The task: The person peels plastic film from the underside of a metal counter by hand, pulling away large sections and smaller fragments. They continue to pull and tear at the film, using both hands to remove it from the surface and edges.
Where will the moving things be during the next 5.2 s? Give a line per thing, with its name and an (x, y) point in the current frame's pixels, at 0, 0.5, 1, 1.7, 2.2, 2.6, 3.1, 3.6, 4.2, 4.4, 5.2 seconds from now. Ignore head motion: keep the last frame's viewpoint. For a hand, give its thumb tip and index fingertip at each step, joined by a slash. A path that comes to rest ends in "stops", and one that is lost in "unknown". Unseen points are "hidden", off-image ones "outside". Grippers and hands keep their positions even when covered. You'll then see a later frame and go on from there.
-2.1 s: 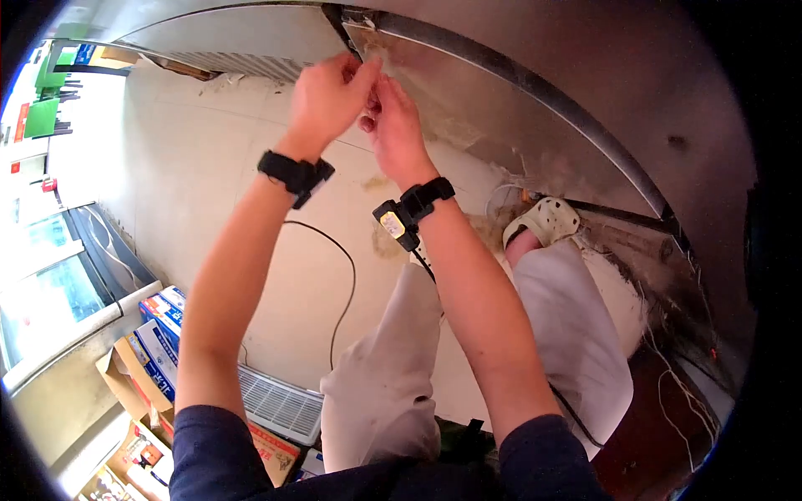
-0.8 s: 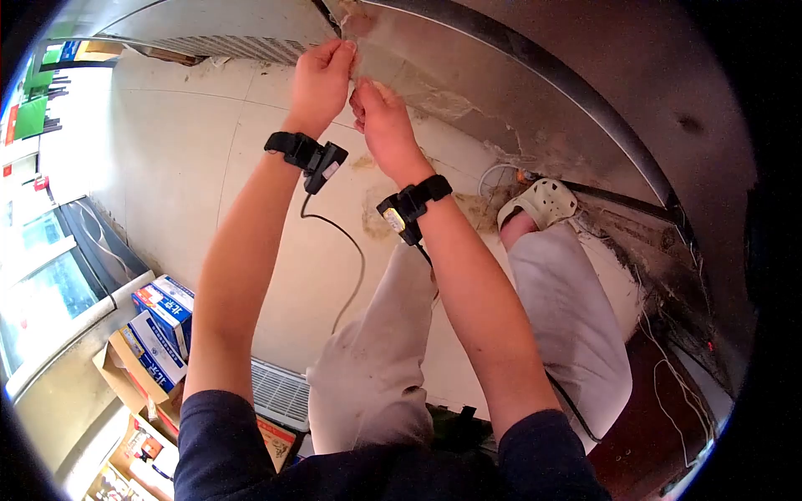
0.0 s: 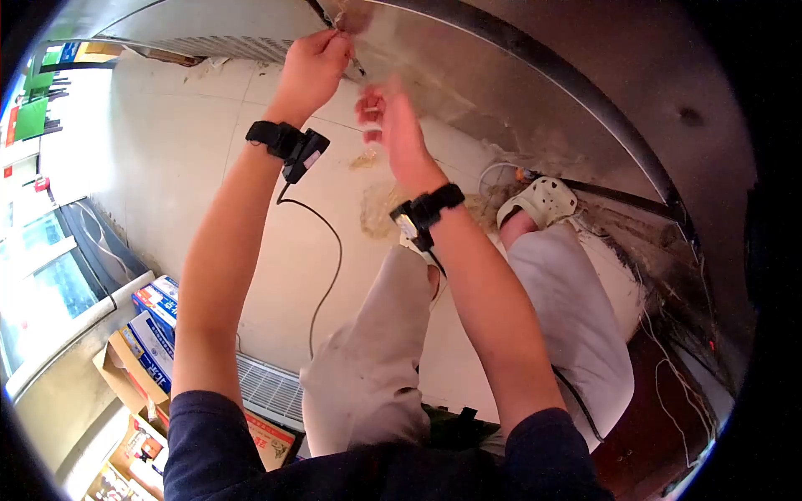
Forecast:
clear yellowed plastic film: (350, 45) (352, 49) (358, 51) (357, 46) (354, 53) (352, 47) (348, 41) (336, 45) (337, 47) (345, 54) (363, 68)
left hand: (345, 38)/(345, 57) (336, 43)/(338, 58) (342, 47)/(340, 63) (353, 41)/(348, 53) (341, 46)/(338, 59) (343, 52)/(340, 64) (340, 35)/(329, 45) (325, 34)/(319, 49) (288, 101)/(291, 108) (334, 42)/(326, 46) (351, 67)/(359, 78)
right hand: (376, 84)/(362, 107) (361, 59)/(345, 74) (366, 60)/(350, 78) (352, 61)/(335, 68) (358, 54)/(342, 65) (352, 50)/(338, 62) (348, 61)/(335, 72) (336, 59)/(328, 72) (341, 64)/(341, 82) (347, 60)/(341, 79) (359, 84)/(358, 82)

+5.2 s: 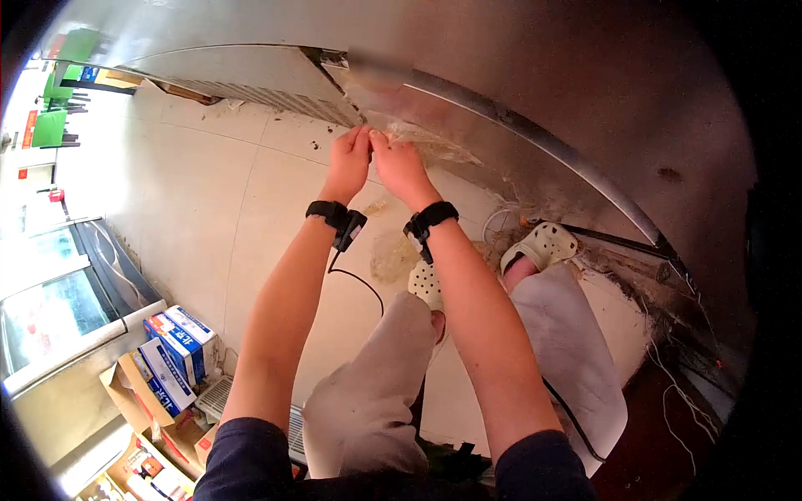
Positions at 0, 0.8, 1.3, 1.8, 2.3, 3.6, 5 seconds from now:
clear yellowed plastic film: (376, 129) (393, 134) (392, 154) (423, 169) (415, 151) (429, 187) (405, 234)
left hand: (366, 129)/(372, 138) (373, 119)/(373, 139) (374, 138)/(370, 156) (383, 130)/(399, 134) (395, 135)/(400, 150) (424, 187)/(428, 201) (342, 246)/(334, 210)
right hand: (373, 145)/(372, 142) (403, 119)/(389, 146) (395, 171)/(393, 189) (408, 207)/(406, 197) (435, 145)/(421, 162) (438, 183)/(439, 196) (439, 274)/(449, 249)

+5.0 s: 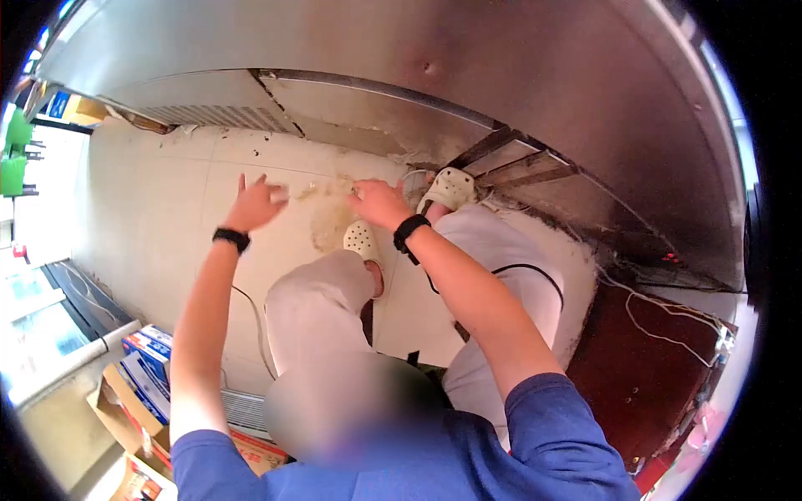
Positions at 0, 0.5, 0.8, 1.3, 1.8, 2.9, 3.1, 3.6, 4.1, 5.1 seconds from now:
clear yellowed plastic film: (328, 188) (392, 150) (392, 150) (416, 159) (415, 159) (399, 172) (399, 171) (399, 170) (392, 171) (389, 164)
left hand: (283, 190)/(275, 170) (401, 170)/(389, 158) (411, 153)/(401, 150) (418, 154)/(409, 159) (423, 152)/(423, 161) (401, 171)/(397, 181) (399, 173)/(394, 184) (404, 171)/(396, 182) (393, 177)/(389, 187) (396, 175)/(387, 189)
right hand: (352, 198)/(358, 185) (410, 185)/(412, 186) (424, 159)/(416, 163) (422, 161)/(418, 164) (425, 161)/(415, 163) (407, 172)/(401, 177) (405, 172)/(399, 179) (413, 157)/(403, 165) (404, 164)/(394, 174) (405, 154)/(397, 153)

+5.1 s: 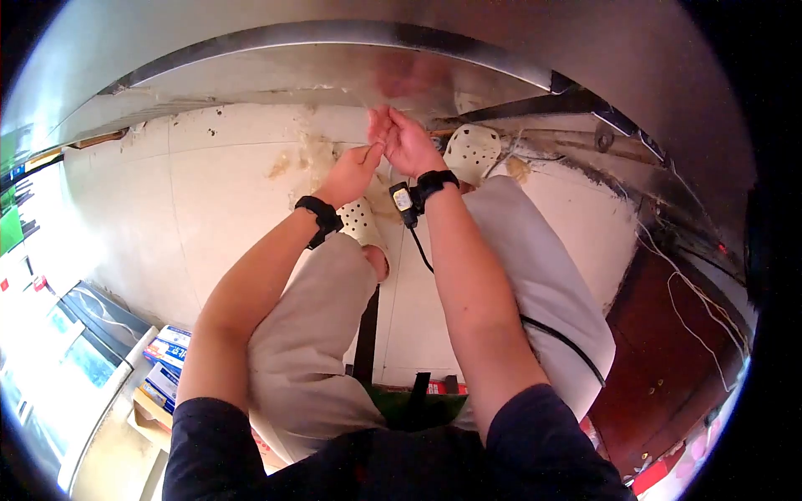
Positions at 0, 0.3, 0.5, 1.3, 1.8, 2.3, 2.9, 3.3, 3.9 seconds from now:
left hand: (382, 146)/(373, 164) (379, 147)/(374, 161) (376, 154)/(369, 167) (379, 179)/(370, 194) (379, 196)/(368, 212) (373, 145)/(371, 130) (360, 100)/(354, 111) (348, 114)/(345, 124) (348, 98)/(341, 110)
right hand: (393, 109)/(381, 109) (385, 107)/(377, 118) (384, 111)/(380, 121) (386, 131)/(377, 143) (383, 148)/(377, 164) (385, 145)/(381, 162) (383, 143)/(382, 159) (386, 143)/(376, 155) (381, 148)/(378, 160)

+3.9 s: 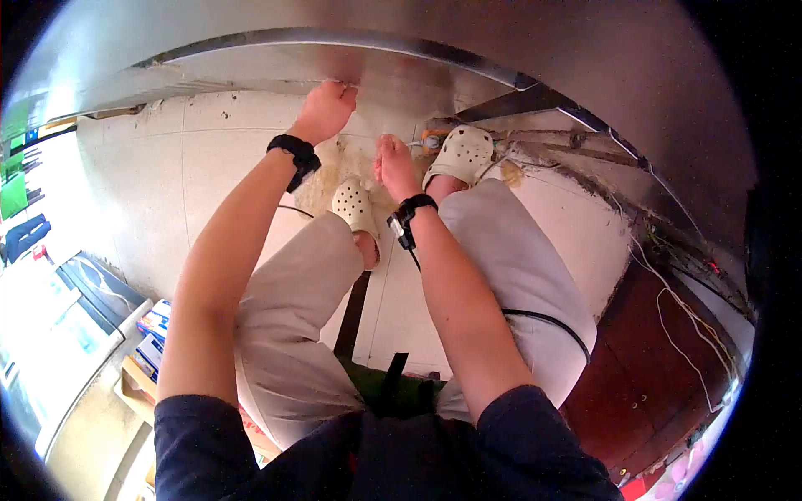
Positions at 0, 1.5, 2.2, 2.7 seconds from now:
clear yellowed plastic film: (368, 110) (332, 96) (339, 100) (346, 150)
left hand: (353, 91)/(347, 102) (359, 140)/(363, 139) (365, 140)/(368, 144) (385, 183)/(388, 181)
right hand: (380, 139)/(376, 150) (336, 114)/(342, 114) (343, 121)/(351, 122) (352, 155)/(357, 155)

